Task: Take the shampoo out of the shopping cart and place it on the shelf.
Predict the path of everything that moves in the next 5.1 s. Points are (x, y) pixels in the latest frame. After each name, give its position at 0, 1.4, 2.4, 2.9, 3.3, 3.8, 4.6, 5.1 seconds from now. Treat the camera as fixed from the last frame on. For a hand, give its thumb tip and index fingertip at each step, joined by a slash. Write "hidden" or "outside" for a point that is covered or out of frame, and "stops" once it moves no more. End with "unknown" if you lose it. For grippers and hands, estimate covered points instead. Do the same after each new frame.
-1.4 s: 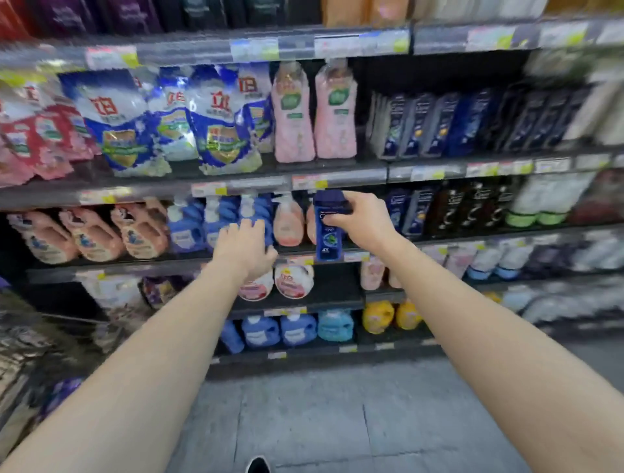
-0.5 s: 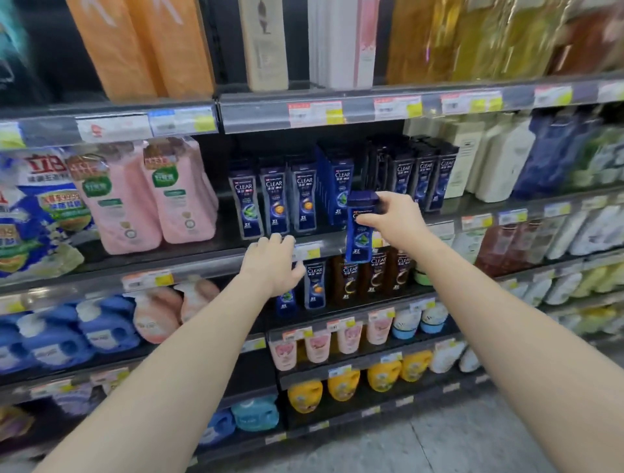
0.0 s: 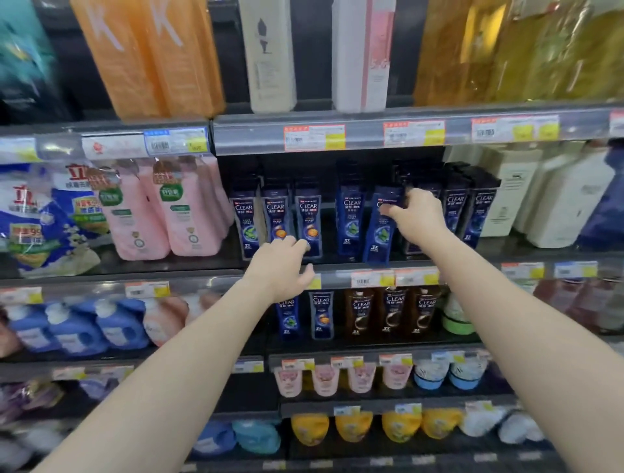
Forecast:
blue Clear shampoo bottle: (382, 225) (379, 213) (380, 212) (379, 213) (378, 210) (379, 212) (379, 212) hidden
left hand: (312, 263)/(306, 244) (326, 270)/(318, 251) (317, 277)/(312, 256) (316, 282)/(311, 261) (314, 285)/(309, 262) (310, 291)/(306, 268) (217, 382)/(203, 355) outside
right hand: (381, 204)/(397, 204) (380, 234)/(392, 221) (371, 243)/(379, 229) (377, 243)/(377, 232) (385, 247)/(376, 229) (373, 244)/(384, 235) (270, 363)/(279, 325) outside

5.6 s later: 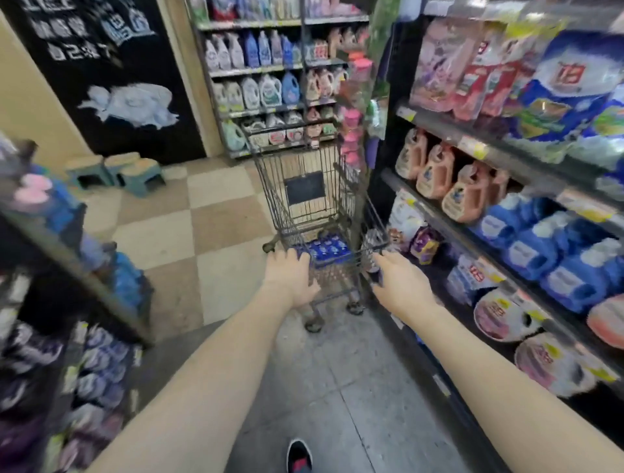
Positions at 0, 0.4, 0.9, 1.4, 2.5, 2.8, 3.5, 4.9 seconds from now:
blue Clear shampoo bottle: (340, 246) (340, 246) (340, 246) (340, 246) (337, 187) (368, 168) outside hidden
left hand: (318, 284)/(302, 263) (289, 228)/(279, 220) (316, 203)/(307, 200) (315, 234)/(308, 233) (319, 190)/(312, 187) (343, 172)/(340, 166) (581, 278)/(584, 256) unknown
right hand: (376, 283)/(376, 255) (338, 225)/(335, 215) (339, 209)/(336, 206) (331, 233)/(338, 235) (333, 182)/(336, 176) (360, 158)/(373, 154) outside unknown

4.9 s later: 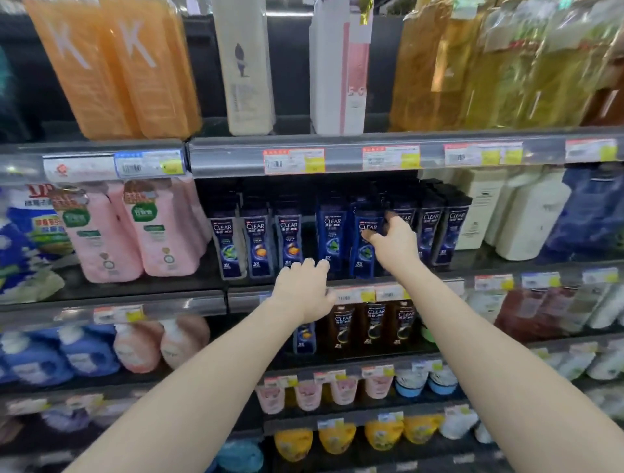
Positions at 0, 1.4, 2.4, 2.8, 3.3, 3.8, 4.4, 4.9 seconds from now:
left hand: (334, 288)/(324, 262) (314, 280)/(299, 268) (53, 464)/(20, 449) outside outside outside outside outside
right hand: (365, 230)/(379, 223) (360, 253)/(372, 245) (111, 416)/(108, 393) outside outside outside outside outside

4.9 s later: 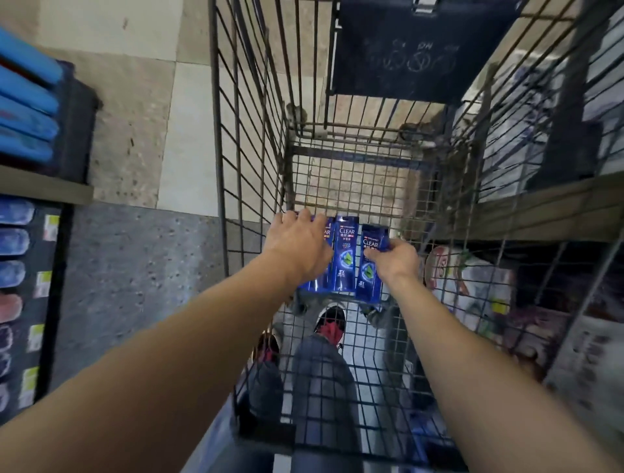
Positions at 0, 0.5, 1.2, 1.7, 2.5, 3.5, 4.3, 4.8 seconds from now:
blue Clear shampoo bottle: (371, 264) (455, 385) hidden hidden hidden hidden hidden hidden
left hand: (327, 242)/(316, 218) (346, 372)/(339, 292) unknown
right hand: (365, 251)/(377, 248) (455, 388)/(498, 361) unknown

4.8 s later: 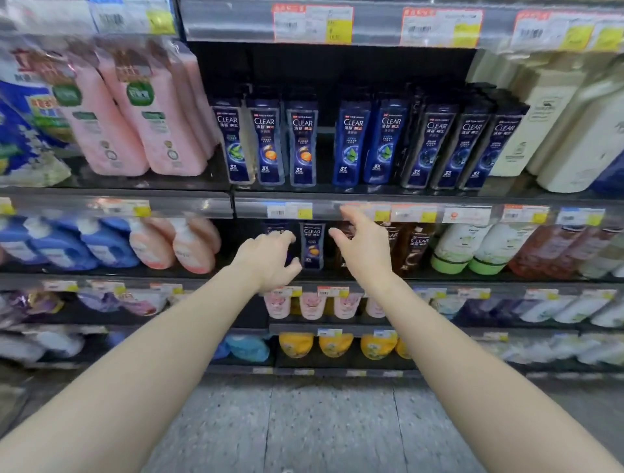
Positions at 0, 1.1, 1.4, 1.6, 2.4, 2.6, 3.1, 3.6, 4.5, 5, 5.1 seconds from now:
blue Clear shampoo bottle: hidden outside outside outside outside outside outside outside outside (291, 220) (325, 197)
left hand: (298, 259)/(292, 238) outside outside outside outside outside outside outside outside/(9, 258) (234, 249)/(239, 219) (261, 239)/(262, 213)
right hand: (333, 228)/(342, 206) outside outside outside outside outside outside outside outside/(10, 250) (284, 200)/(302, 193) (317, 179)/(333, 172)

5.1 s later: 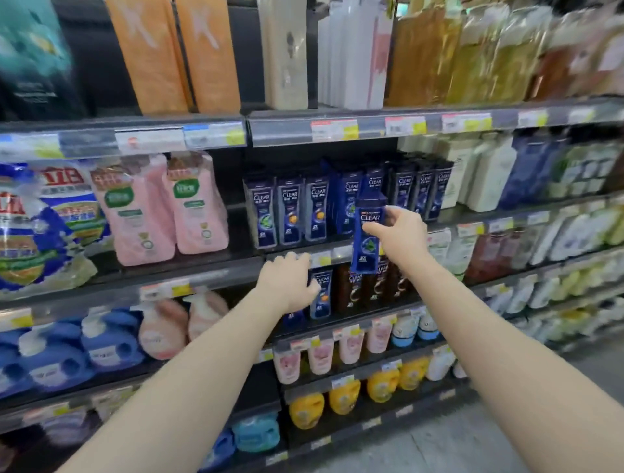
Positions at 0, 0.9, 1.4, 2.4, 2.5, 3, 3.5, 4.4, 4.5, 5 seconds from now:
blue Clear shampoo bottle: (368, 234) (380, 200) (374, 200) (378, 193) (379, 193) hidden hidden hidden hidden hidden
left hand: (317, 279)/(306, 262) (362, 255)/(345, 240) (358, 260)/(342, 242) (344, 278)/(327, 263) (340, 285)/(321, 271) (193, 399)/(160, 391) outside outside outside outside
right hand: (362, 223)/(369, 216) (385, 194)/(389, 181) (376, 223)/(379, 215) (378, 223)/(378, 212) (369, 235)/(363, 225) (218, 346)/(205, 338) outside outside outside outside

